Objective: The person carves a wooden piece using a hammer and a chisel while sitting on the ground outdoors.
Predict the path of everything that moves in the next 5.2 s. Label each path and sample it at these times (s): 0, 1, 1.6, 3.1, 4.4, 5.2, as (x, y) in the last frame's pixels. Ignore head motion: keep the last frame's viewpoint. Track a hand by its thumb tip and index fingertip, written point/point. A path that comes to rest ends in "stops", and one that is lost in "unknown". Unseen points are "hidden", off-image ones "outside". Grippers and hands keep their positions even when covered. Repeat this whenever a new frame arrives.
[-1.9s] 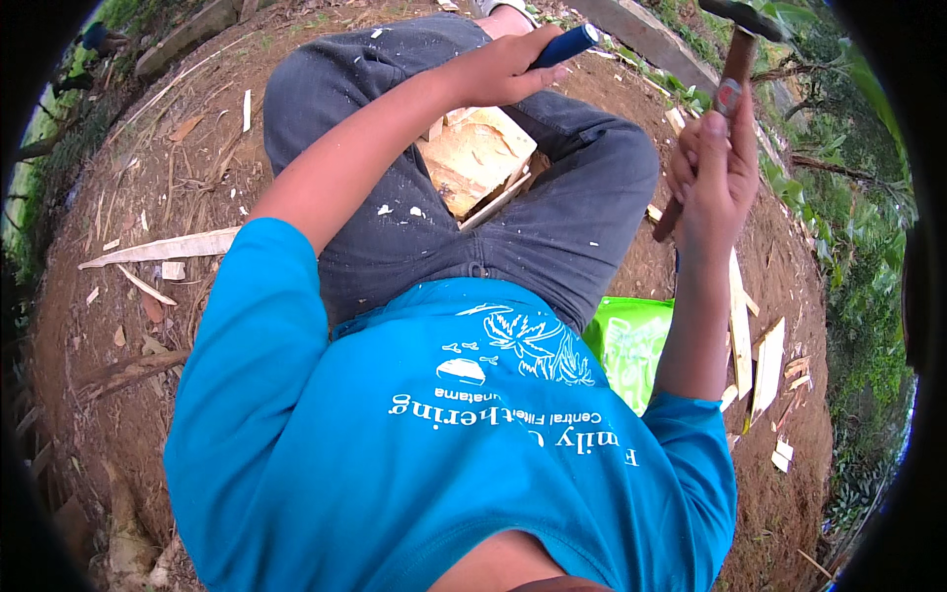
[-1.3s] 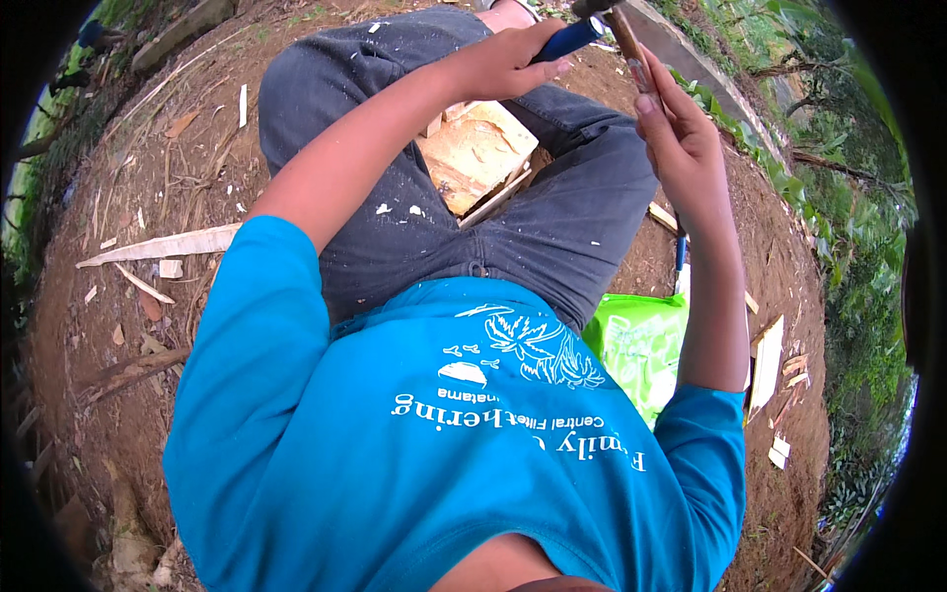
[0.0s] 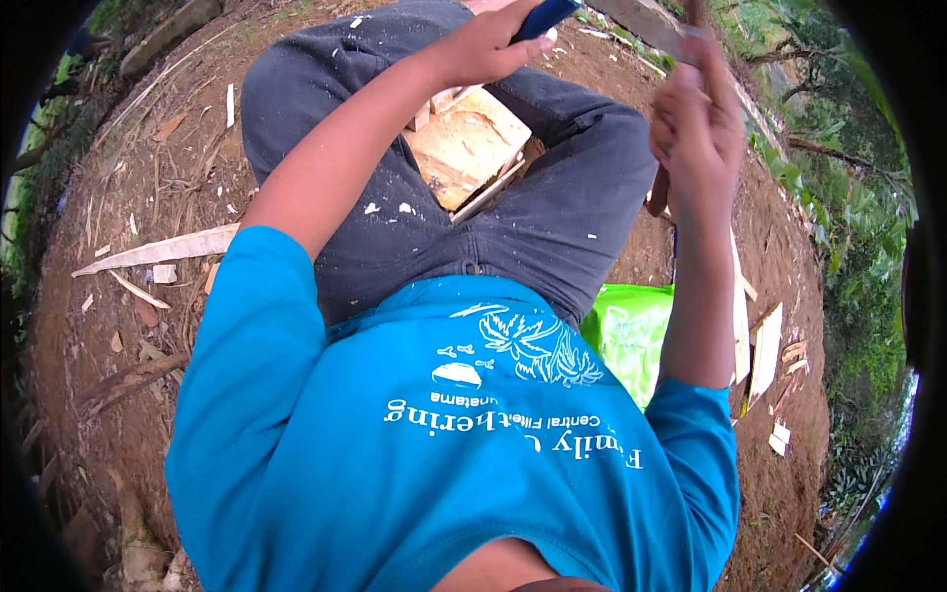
wooden-handled hammer: (692, 37) (672, 68) (749, 71) (655, 94) (622, 71) (689, 93)
blue-handled chisel: (527, 30) (470, 45) (522, 39) (469, 60) (497, 39) (479, 34)
left hand: (542, 44)/(552, 16) (501, 5)/outside (546, 50)/(558, 18) (519, 35)/(528, 6) (515, 53)/(529, 13) (509, 31)/(534, 12)
right hand: (683, 71)/(677, 30) (670, 84)/(667, 38) (745, 108)/(735, 46) (649, 112)/(654, 68) (640, 94)/(648, 37) (686, 110)/(688, 57)

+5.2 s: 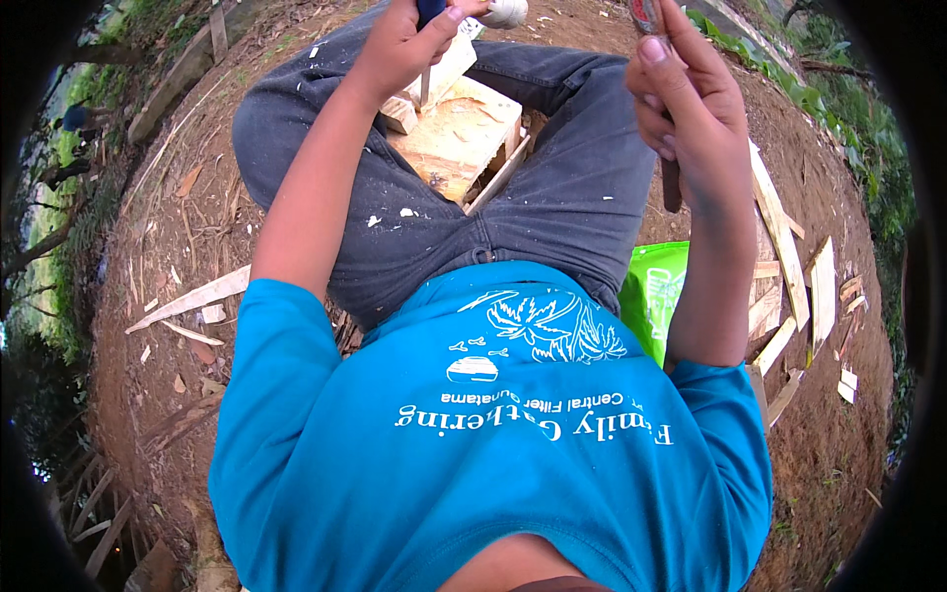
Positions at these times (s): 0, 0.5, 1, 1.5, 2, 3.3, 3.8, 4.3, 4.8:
wooden-handled hammer: (644, 15) (606, 20) (620, 24) (570, 36) (625, 83) (641, 66) (647, 75) (698, 74) (635, 70)
blue-handled chisel: (429, 24) (467, 37) (457, 33) (443, 33) (405, 42) (408, 46) (428, 29) (462, 47) (407, 49)
left hand: (456, 12)/outside (484, 45)/outside (472, 41)/outside (470, 31)/outside outside (415, 3)/(409, 6) (448, 15)/(444, 8) (483, 47)/outside (430, 23)/(428, 11)
right hand: (641, 32)/outside (606, 48)/outside (641, 72)/(612, 4) (580, 66)/(570, 5) (624, 110)/(623, 62) (638, 92)/(625, 34) (642, 101)/(643, 51) (677, 99)/(702, 31) (613, 102)/(610, 44)

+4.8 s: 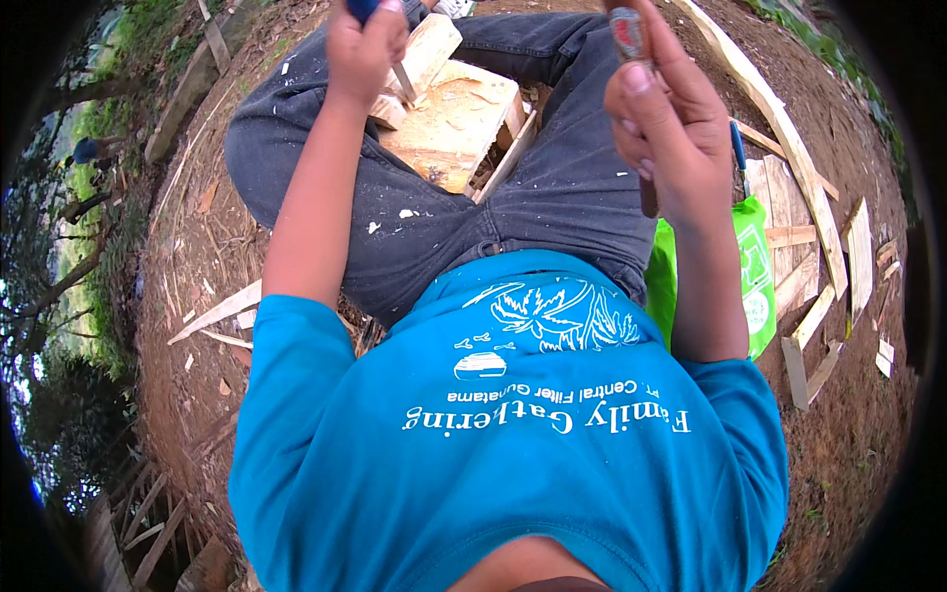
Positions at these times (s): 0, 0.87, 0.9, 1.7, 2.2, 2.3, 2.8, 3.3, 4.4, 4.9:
wooden-handled hammer: (626, 33) (659, 34) (649, 33) (516, 20) (634, 35) (674, 199) (623, 29) (566, 17) (568, 21) (624, 32)
blue-handled chisel: (385, 44) (440, 23) (441, 22) (412, 20) (413, 19) (428, 20) (426, 21) (411, 18) (429, 24) (387, 24)
left hand: (402, 13)/(398, 1) (468, 14)/outside (469, 14)/outside (439, 8)/outside (433, 2)/(434, 1) (450, 5)/outside (452, 6)/outside outside (450, 10)/outside outside
right hand: (603, 75)/(594, 5) (661, 70)/outside (651, 65)/outside (542, 37)/outside (618, 53)/outside (631, 47)/outside (564, 25)/outside (546, 23)/outside (563, 34)/outside (599, 27)/outside

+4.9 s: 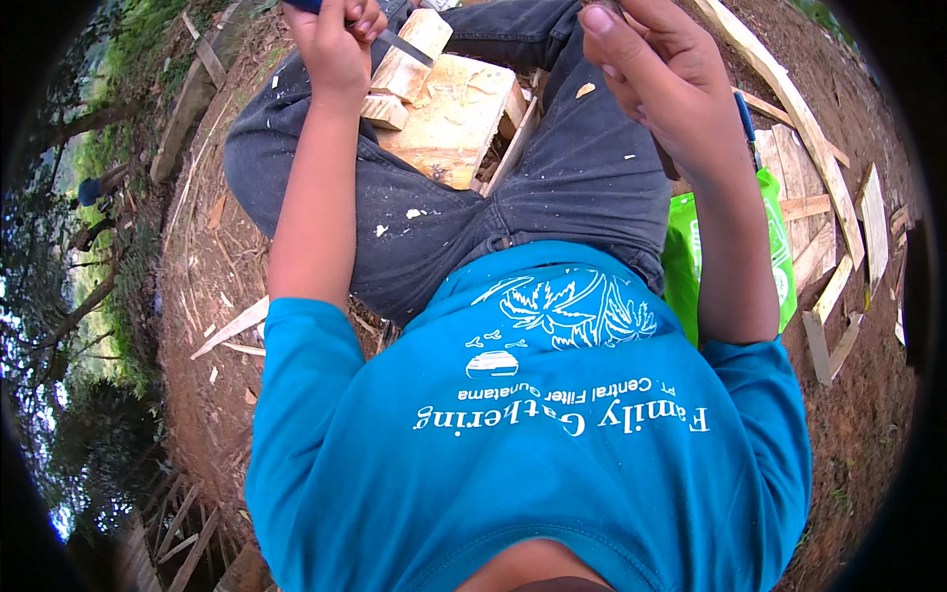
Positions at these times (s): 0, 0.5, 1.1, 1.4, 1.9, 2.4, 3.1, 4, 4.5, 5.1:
wooden-handled hammer: (610, 6) (695, 151) (664, 109) (676, 100) (699, 135) (652, 129) (684, 150) (663, 124) outside (645, 57)
blue-handled chisel: (367, 27) (411, 8) (402, 18) (412, 25) (404, 12) (395, 15) (393, 12) (401, 5) (409, 0) outside
right hand: (581, 3)/outside outside outside outside outside outside outside outside outside outside

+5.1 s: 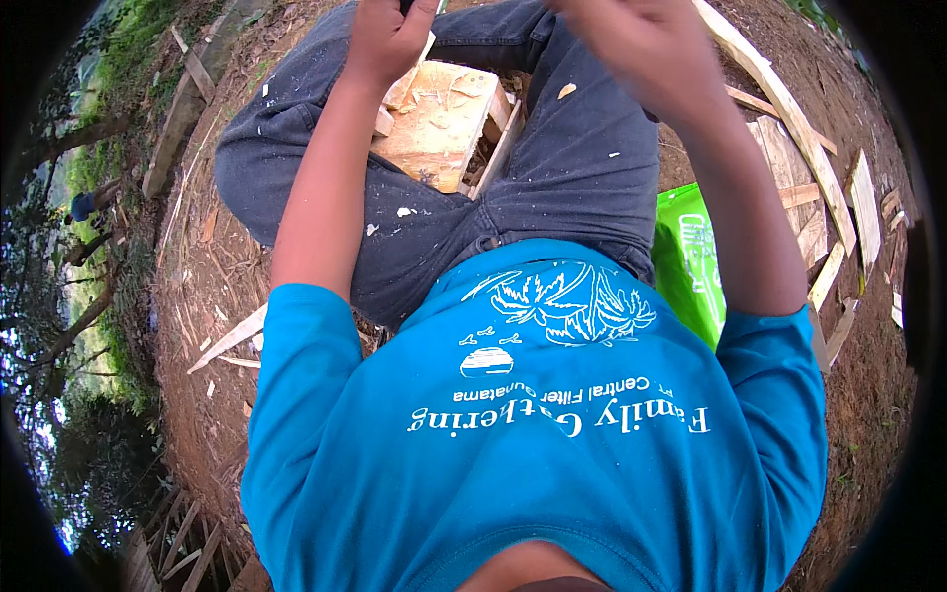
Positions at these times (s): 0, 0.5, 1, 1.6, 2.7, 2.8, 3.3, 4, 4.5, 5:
wooden-handled hammer: (618, 51) (666, 106) (679, 115) (648, 103) (648, 98) (647, 95) outside outside (693, 108) (700, 88)
blue-handled chisel: (405, 7) (390, 23) (390, 10) (397, 6) outside (397, 0) outside outside outside outside

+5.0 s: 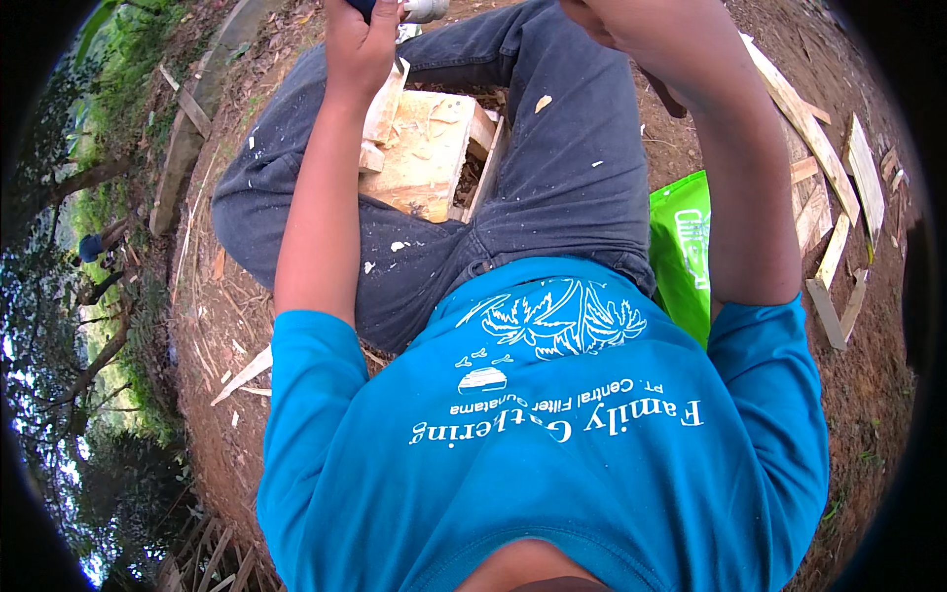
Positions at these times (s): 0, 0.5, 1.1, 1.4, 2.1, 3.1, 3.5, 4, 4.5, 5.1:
wooden-handled hammer: (666, 98) (640, 93) (617, 90) (645, 85) (647, 112) (507, 20) (621, 109) (657, 131) (540, 20) (540, 14)
blue-handled chisel: (370, 15) (379, 16) (366, 24) (386, 25) (373, 31) (361, 45) (365, 43) (344, 64) (361, 54) (334, 73)
left hand: outside outside outside (401, 3)/outside (394, 5)/outside (377, 15)/outside (382, 16)/(374, 1) (330, 21)/(329, 27) (382, 26)/(380, 4) (306, 27)/(309, 38)
right hand: outside outside outside outside outside (456, 19)/outside outside outside outside (517, 16)/outside

